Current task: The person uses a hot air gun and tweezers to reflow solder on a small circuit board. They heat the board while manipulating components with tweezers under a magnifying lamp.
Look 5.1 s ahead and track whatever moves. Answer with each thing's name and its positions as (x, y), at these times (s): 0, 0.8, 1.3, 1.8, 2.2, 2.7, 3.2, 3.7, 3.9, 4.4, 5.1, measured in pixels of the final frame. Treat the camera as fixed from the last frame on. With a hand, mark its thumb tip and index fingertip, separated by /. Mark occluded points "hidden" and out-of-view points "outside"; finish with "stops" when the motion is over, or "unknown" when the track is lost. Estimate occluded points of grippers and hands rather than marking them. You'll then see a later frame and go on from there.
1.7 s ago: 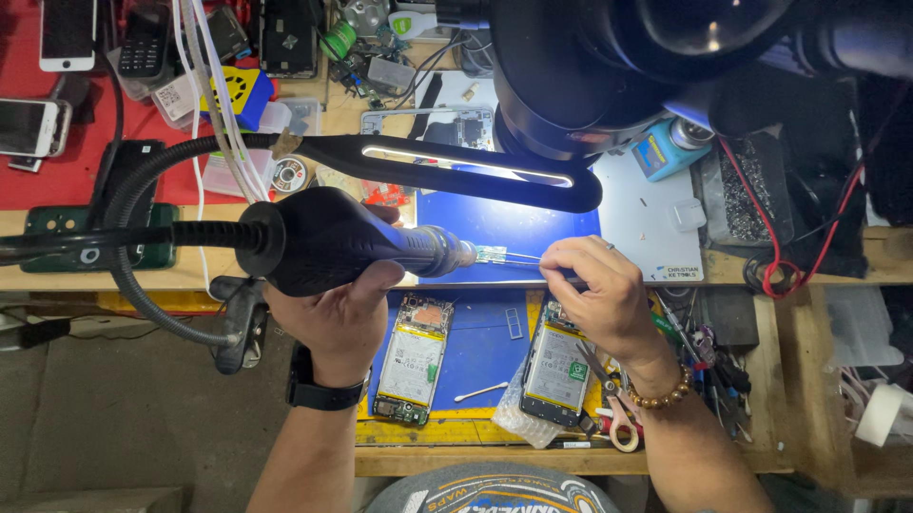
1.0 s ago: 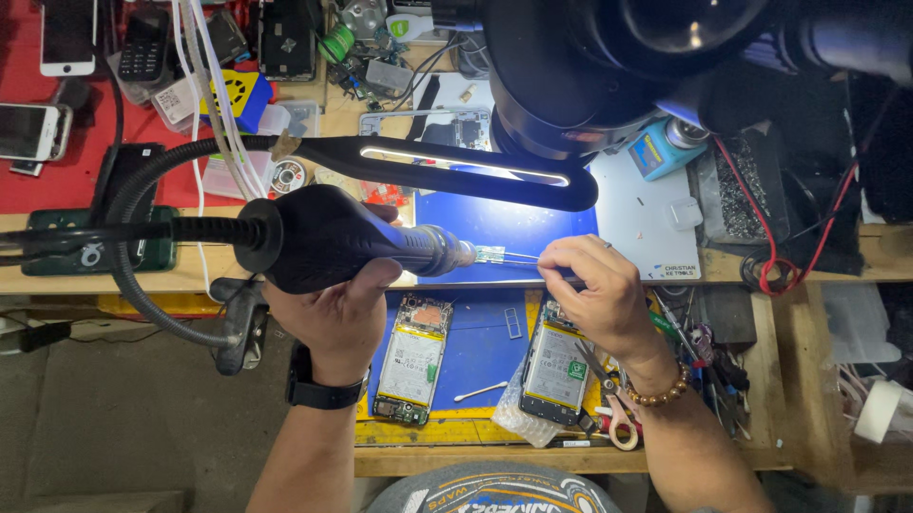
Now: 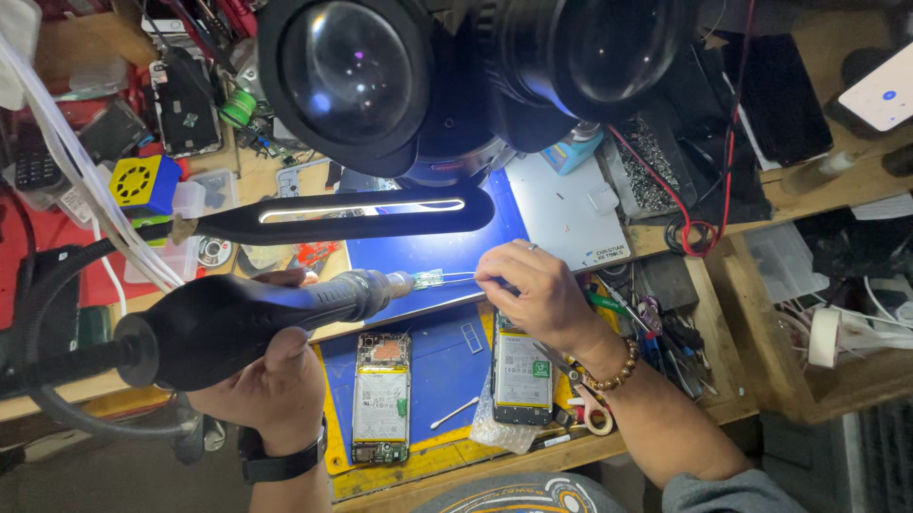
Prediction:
left hand: (299, 329)/(271, 288) (303, 335)/(246, 282) (323, 332)/(285, 297) (314, 336)/(267, 288) (316, 335)/(272, 290) (313, 336)/(274, 292) (311, 334)/(272, 289) (310, 336)/(258, 289) (312, 338)/(262, 291) (323, 333)/(285, 292) (318, 328)/(282, 295)

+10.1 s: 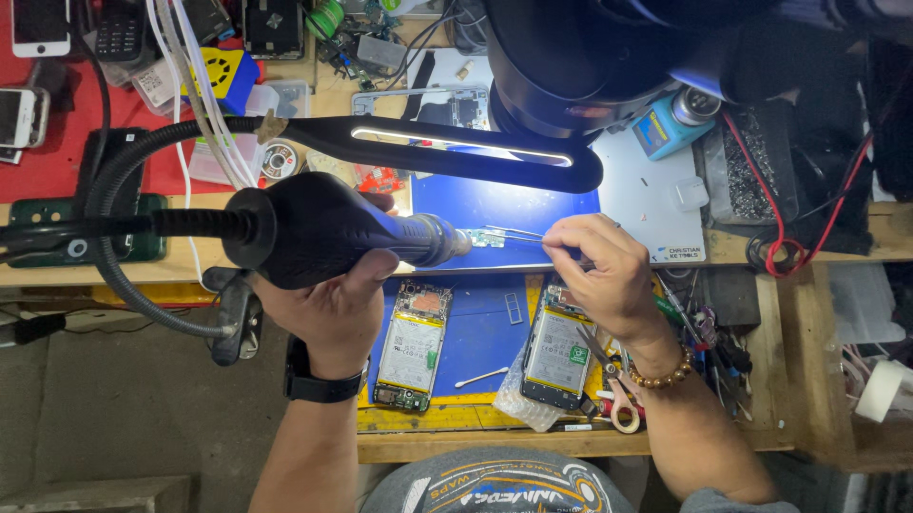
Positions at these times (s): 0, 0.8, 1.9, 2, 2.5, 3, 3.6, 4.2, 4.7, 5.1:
black hot air gun: (337, 232) (323, 232) (321, 224) (315, 226) (337, 224) stops
left hand: (398, 270)/(355, 210) (391, 265)/(349, 208) (392, 253)/(354, 203) (386, 252)/(348, 202) (401, 256)/(354, 201) stops

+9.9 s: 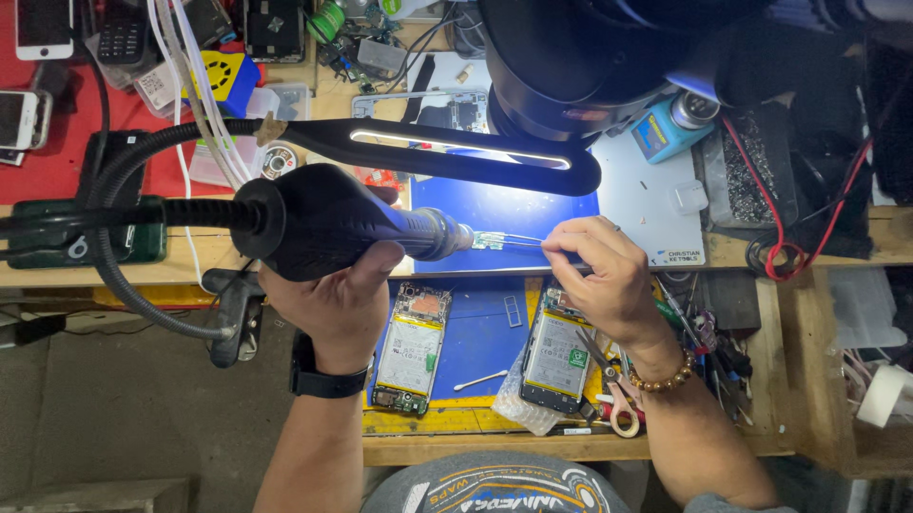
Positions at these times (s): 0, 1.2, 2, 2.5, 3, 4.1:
left hand: (409, 255)/(369, 212) (403, 258)/(357, 209) (403, 262)/(362, 209) (400, 261)/(350, 199) (400, 263)/(349, 203) (410, 262)/(372, 211)

